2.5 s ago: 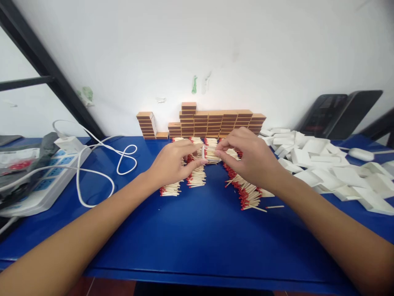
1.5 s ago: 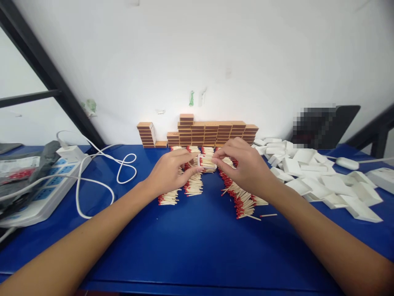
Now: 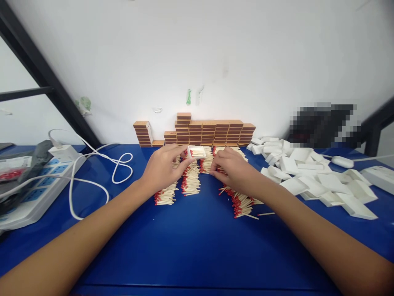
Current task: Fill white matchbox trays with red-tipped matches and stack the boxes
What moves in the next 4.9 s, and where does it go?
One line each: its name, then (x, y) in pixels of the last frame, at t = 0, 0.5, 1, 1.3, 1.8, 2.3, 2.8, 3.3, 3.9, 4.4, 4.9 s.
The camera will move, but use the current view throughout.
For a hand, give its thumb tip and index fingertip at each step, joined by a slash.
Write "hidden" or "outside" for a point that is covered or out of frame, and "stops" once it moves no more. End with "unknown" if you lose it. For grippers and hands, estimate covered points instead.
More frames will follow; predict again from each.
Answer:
white matchbox tray: (197, 152) (197, 151) (197, 153) (197, 153) (198, 155) (198, 156) (202, 158) (204, 160) stops
red-tipped matches: hidden hidden hidden (211, 175) (211, 177) (214, 164) (207, 159) stops
left hand: (196, 159)/(191, 149) (196, 160)/(191, 149) (195, 161)/(191, 150) (195, 161)/(192, 150) (195, 163)/(192, 151) (194, 163)/(193, 151) (196, 166)/(195, 154) (200, 169)/(200, 158) (203, 168)/(201, 162) stops
right hand: (212, 170)/(215, 174) (211, 170)/(213, 175) (215, 174)/(217, 178) (215, 177)/(217, 181) (212, 178)/(215, 182) (212, 164)/(218, 169) (213, 158)/(216, 162) (210, 162)/(212, 164) (210, 162)/(214, 165) (210, 159)/(211, 162) (213, 154)/(212, 158)

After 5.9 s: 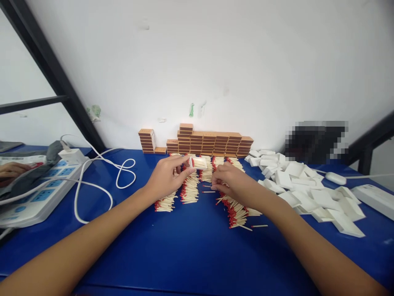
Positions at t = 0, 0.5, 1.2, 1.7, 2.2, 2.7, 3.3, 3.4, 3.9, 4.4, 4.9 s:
white matchbox tray: (199, 163) (199, 164) (199, 165) (200, 164) (204, 170) (206, 172) (199, 163) (199, 163) (196, 161) (204, 171) (206, 169)
red-tipped matches: hidden hidden (208, 193) (208, 197) (208, 170) (207, 172) hidden hidden hidden hidden hidden
red-tipped matches: hidden hidden hidden hidden hidden hidden hidden (207, 184) (211, 178) (207, 170) (206, 169)
left hand: (196, 170)/(195, 160) (196, 170)/(195, 159) (197, 171)/(196, 159) (198, 172)/(197, 161) (199, 177)/(198, 163) (203, 179)/(202, 167) (197, 170)/(194, 160) (197, 170)/(194, 160) (194, 170)/(191, 158) (200, 179)/(199, 165) (202, 178)/(200, 164)
right hand: (212, 186)/(215, 190) (210, 179)/(210, 181) (209, 187)/(212, 193) (210, 195)/(214, 199) (213, 171)/(217, 175) (208, 171)/(212, 176) (209, 181)/(210, 185) (209, 181)/(210, 186) (211, 177)/(214, 180) (212, 169)/(215, 172) (211, 169)/(212, 171)

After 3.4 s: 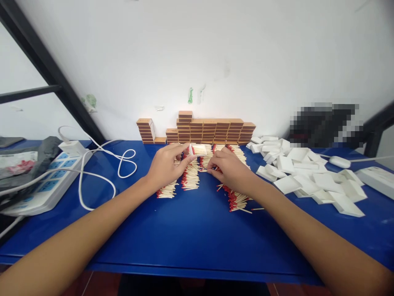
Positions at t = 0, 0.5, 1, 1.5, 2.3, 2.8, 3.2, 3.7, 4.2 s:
white matchbox tray: (198, 150) (196, 148) (204, 157) (205, 155) (198, 150) (197, 149) (197, 149) (205, 158) (207, 160)
red-tipped matches: (207, 170) (211, 164) (206, 156) (206, 155) hidden hidden hidden hidden hidden
red-tipped matches: hidden hidden hidden hidden hidden hidden (209, 167) (210, 153) (207, 157)
left hand: (197, 157)/(194, 147) (194, 156)/(191, 145) (199, 165)/(198, 151) (201, 164)/(200, 150) (198, 156)/(194, 149) (198, 156)/(194, 148) (197, 156)/(193, 147) (201, 165)/(200, 155) (205, 168)/(204, 159)
right hand: (209, 168)/(211, 173) (212, 164)/(214, 166) (212, 155)/(215, 158) (211, 155)/(212, 157) (210, 169)/(208, 169) (209, 169)/(212, 173) (209, 165)/(213, 170) (214, 153)/(215, 157) (212, 156)/(211, 159)

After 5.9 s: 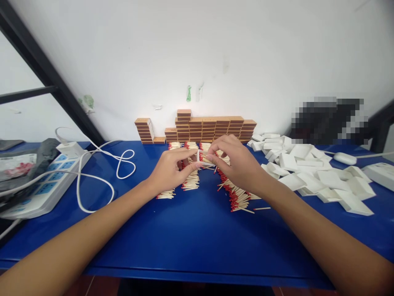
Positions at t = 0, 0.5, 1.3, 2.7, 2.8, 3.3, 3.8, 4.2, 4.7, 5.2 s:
white matchbox tray: (206, 156) (205, 156) (196, 147) (197, 149) (197, 149) (199, 151) (206, 157) (206, 157) (199, 149) (199, 150)
red-tipped matches: hidden hidden hidden (207, 174) (206, 174) (209, 156) (208, 155) (207, 155) hidden hidden
left hand: (205, 165)/(204, 157) (205, 165)/(202, 157) (196, 154)/(192, 151) (197, 156)/(194, 150) (198, 156)/(194, 150) (198, 158)/(196, 149) (203, 165)/(203, 156) (204, 165)/(203, 158) (197, 156)/(195, 149) (197, 157)/(195, 147)
right hand: (208, 155)/(210, 159) (212, 157)/(215, 160) (209, 169)/(210, 170) (208, 174)/(211, 175) (208, 174)/(212, 175) (213, 157)/(215, 160) (212, 153)/(212, 156) (211, 154)/(212, 155) (214, 158)/(217, 161) (210, 168)/(212, 171)

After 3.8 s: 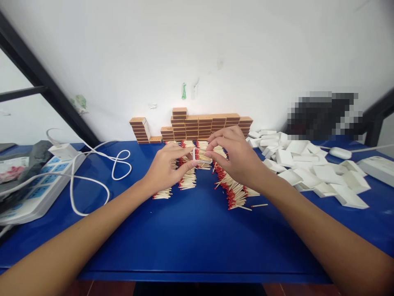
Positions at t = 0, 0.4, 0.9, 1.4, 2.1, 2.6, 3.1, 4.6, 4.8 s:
white matchbox tray: (202, 155) (202, 155) (195, 147) (195, 148) (196, 148) (193, 148) (198, 151) stops
red-tipped matches: hidden hidden hidden hidden (205, 169) (208, 161) (201, 154) hidden hidden
left hand: (200, 164)/(199, 155) (200, 163)/(199, 156) (193, 155)/(191, 147) (193, 155)/(191, 146) (193, 156)/(192, 146) (192, 154)/(189, 150) (196, 159)/(195, 149) (197, 159)/(197, 148) (198, 160)/(197, 152)
right hand: (208, 151)/(208, 153) (207, 151)/(208, 153) (211, 155)/(214, 159) (207, 167)/(209, 169) (207, 167)/(209, 172) (210, 159)/(213, 163) (206, 154)/(207, 157) (201, 149)/(205, 146) (198, 151)/(202, 151)

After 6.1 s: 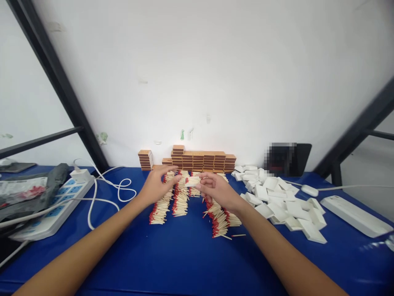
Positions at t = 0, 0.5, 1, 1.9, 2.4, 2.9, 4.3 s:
white matchbox tray: (193, 182) (199, 173) (199, 172) (197, 173) (195, 176) (194, 179) (192, 180)
orange-brown matchbox sleeve: (178, 147) (178, 148) (180, 149) (180, 177) (179, 179) (180, 180) (186, 181)
left hand: (180, 176)/(178, 168) (183, 148)/(171, 148) (182, 152)/(173, 150) (184, 185)/(178, 174) (182, 186)/(176, 174) (183, 186)/(178, 175) (182, 187)/(180, 176)
right hand: (194, 185)/(197, 178) (198, 178)/(203, 170) (197, 177)/(203, 170) (198, 177)/(202, 170) (195, 181)/(200, 173) (192, 186)/(196, 177) (191, 186)/(191, 175)

